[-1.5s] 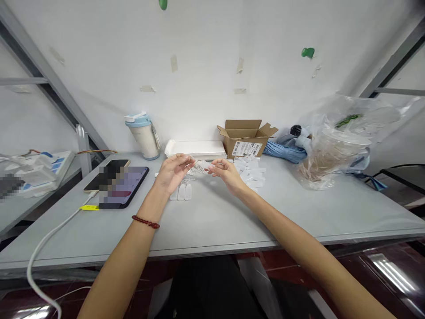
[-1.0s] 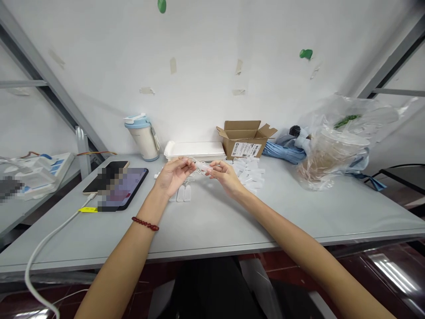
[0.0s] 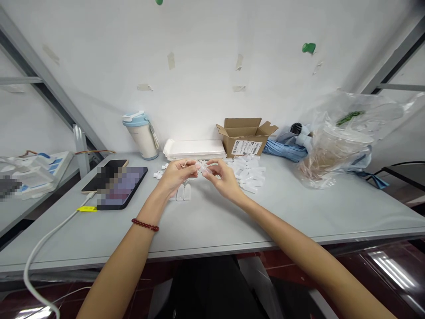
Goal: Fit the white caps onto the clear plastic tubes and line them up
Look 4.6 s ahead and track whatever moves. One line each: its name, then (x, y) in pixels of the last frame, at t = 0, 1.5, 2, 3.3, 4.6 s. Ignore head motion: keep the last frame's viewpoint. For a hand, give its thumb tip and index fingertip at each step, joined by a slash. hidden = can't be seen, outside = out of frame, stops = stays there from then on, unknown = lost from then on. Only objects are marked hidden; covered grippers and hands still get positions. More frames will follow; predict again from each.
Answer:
clear plastic tube: (204, 169) (197, 187) (194, 189) (193, 193) (193, 193)
left hand: (201, 166)/(200, 166) (202, 196)/(201, 183) (198, 199)/(197, 184) (189, 165)/(193, 166) (187, 159)/(195, 161)
right hand: (203, 173)/(206, 166) (201, 182)/(198, 184) (200, 189)/(195, 189) (215, 172)/(212, 169) (215, 179)/(216, 177)

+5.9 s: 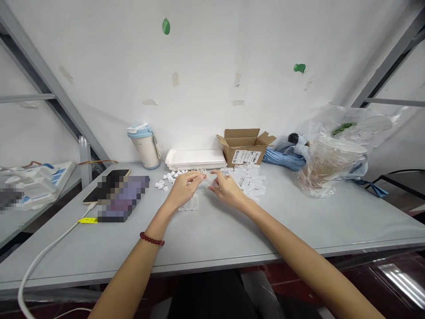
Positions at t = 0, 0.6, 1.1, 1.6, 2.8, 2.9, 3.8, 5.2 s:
clear plastic tube: (211, 178) (211, 179) (209, 180) (207, 183) (209, 185) (207, 185) (203, 200) (202, 203)
left hand: (203, 176)/(209, 179) (205, 178)/(211, 182) (205, 178)/(209, 181) (208, 179)/(206, 185) (211, 191)/(215, 179) (210, 193)/(213, 177) (204, 211)/(205, 197) (185, 184)/(194, 183)
right hand: (210, 187)/(209, 175) (211, 186)/(207, 175) (210, 186)/(210, 178) (206, 190)/(204, 179) (207, 184)/(212, 182) (207, 185)/(211, 184) (211, 194)/(206, 193) (232, 181)/(228, 178)

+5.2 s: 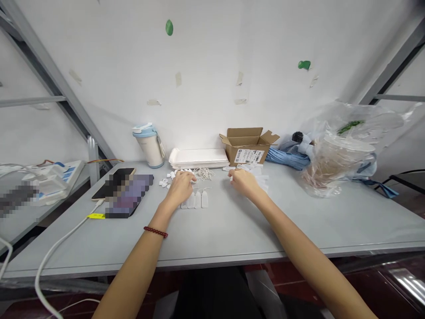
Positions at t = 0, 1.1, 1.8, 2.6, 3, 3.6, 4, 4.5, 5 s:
clear plastic tube: (231, 178) (212, 178) (210, 176) (213, 176) (212, 177) (213, 176) (215, 179) (211, 185) (210, 196)
small white nozzle cap: hidden (200, 178) (204, 174) (207, 175) (208, 176) (210, 172) hidden hidden hidden
left hand: (187, 183)/(196, 182) (196, 182)/(206, 174) (201, 180)/(207, 170) (205, 181)/(211, 168) (205, 181)/(214, 172) (208, 181)/(212, 171) (216, 187)/(217, 174) (215, 191)/(216, 178) (212, 207)/(213, 195)
right hand: (234, 180)/(230, 177) (213, 181)/(215, 177) (211, 181)/(217, 179) (210, 180)/(212, 172) (211, 182)/(212, 170) (212, 182)/(214, 173) (212, 181)/(217, 173) (212, 175)/(216, 176) (212, 182)/(215, 183)

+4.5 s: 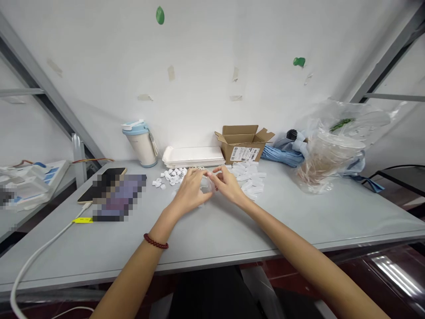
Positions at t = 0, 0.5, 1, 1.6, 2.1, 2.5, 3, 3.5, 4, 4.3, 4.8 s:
clear plastic tube: (207, 183) (207, 195) (208, 195) (207, 199) stops
clear plastic tube: hidden hidden hidden (224, 175) (220, 180) (220, 179) (217, 172) (214, 170) (213, 171) (209, 175) (205, 177)
small white nozzle cap: hidden hidden hidden hidden hidden hidden (183, 170) (190, 174) (203, 176) (204, 177) (201, 172)
left hand: (211, 190)/(212, 177) (209, 206)/(210, 195) (205, 195)/(209, 186) (180, 180)/(189, 180) (184, 179)/(194, 174) (184, 179)/(194, 174) (184, 174)/(191, 161) (190, 178)/(200, 168) (203, 175)/(204, 174) (208, 176)/(206, 173) (204, 174)/(199, 171)
right hand: (209, 173)/(213, 174) (209, 181)/(212, 181) (214, 180)/(214, 177) (230, 179)/(226, 173) (224, 183)/(223, 179) (224, 183)/(222, 179) (217, 176)/(218, 173) (210, 176)/(213, 173) (208, 176)/(211, 175) (206, 179)/(208, 177) (204, 184)/(208, 182)

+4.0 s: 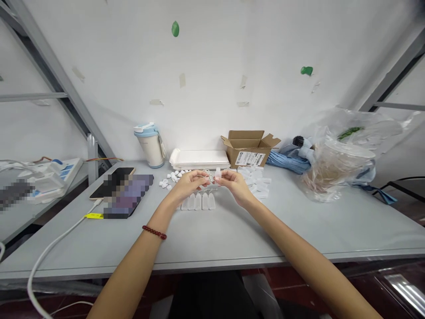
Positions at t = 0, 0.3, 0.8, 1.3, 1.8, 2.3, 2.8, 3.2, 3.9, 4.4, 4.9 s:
clear plastic tube: (218, 175) (214, 178) (211, 180) (213, 181) (213, 181) (215, 184) (218, 198) (217, 199) stops
left hand: (209, 178)/(209, 177) (213, 179)/(211, 176) (209, 177)/(205, 174) (209, 179)/(212, 178) (210, 179)/(213, 174) (217, 190)/(218, 177) (219, 206)/(219, 191) (218, 210)/(219, 192) (187, 177)/(193, 176) (190, 182)/(199, 182) (189, 182)/(199, 178)
right hand: (214, 179)/(216, 178) (211, 182)/(213, 180) (209, 187)/(213, 185) (210, 185)/(210, 175) (212, 179)/(214, 177) (215, 181)/(214, 178) (222, 195)/(223, 198) (224, 200)/(223, 202) (232, 174)/(225, 170) (230, 176)/(227, 177) (231, 171)/(225, 170)

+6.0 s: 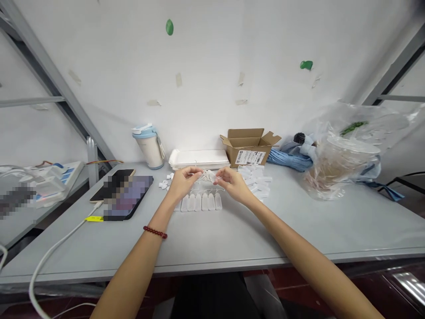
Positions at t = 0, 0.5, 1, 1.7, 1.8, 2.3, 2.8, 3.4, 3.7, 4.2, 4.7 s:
clear plastic tube: (212, 176) (211, 180) (215, 179) (221, 187) (224, 193) (225, 201) stops
clear plastic tube: hidden hidden hidden hidden hidden hidden hidden (234, 175) (227, 176) (216, 178) (216, 180)
small white nozzle cap: (201, 173) (206, 176) (211, 175) hidden hidden hidden hidden hidden hidden hidden hidden
left hand: (202, 173)/(203, 172) (207, 177)/(208, 175) (208, 177)/(214, 176) (222, 193)/(222, 181) (224, 200)/(223, 185) (225, 208)/(225, 195) (191, 173)/(196, 173) (196, 180)/(199, 180) (196, 176)/(200, 174) (206, 180)/(213, 177) (208, 184)/(215, 178)
right hand: (215, 180)/(216, 178) (212, 187)/(210, 176) (213, 181)/(212, 174) (223, 185)/(222, 186) (226, 189)/(226, 193) (227, 197)/(230, 202) (239, 175)/(233, 175) (238, 178)/(230, 173) (229, 179)/(223, 173) (223, 181)/(217, 174) (221, 183)/(215, 174)

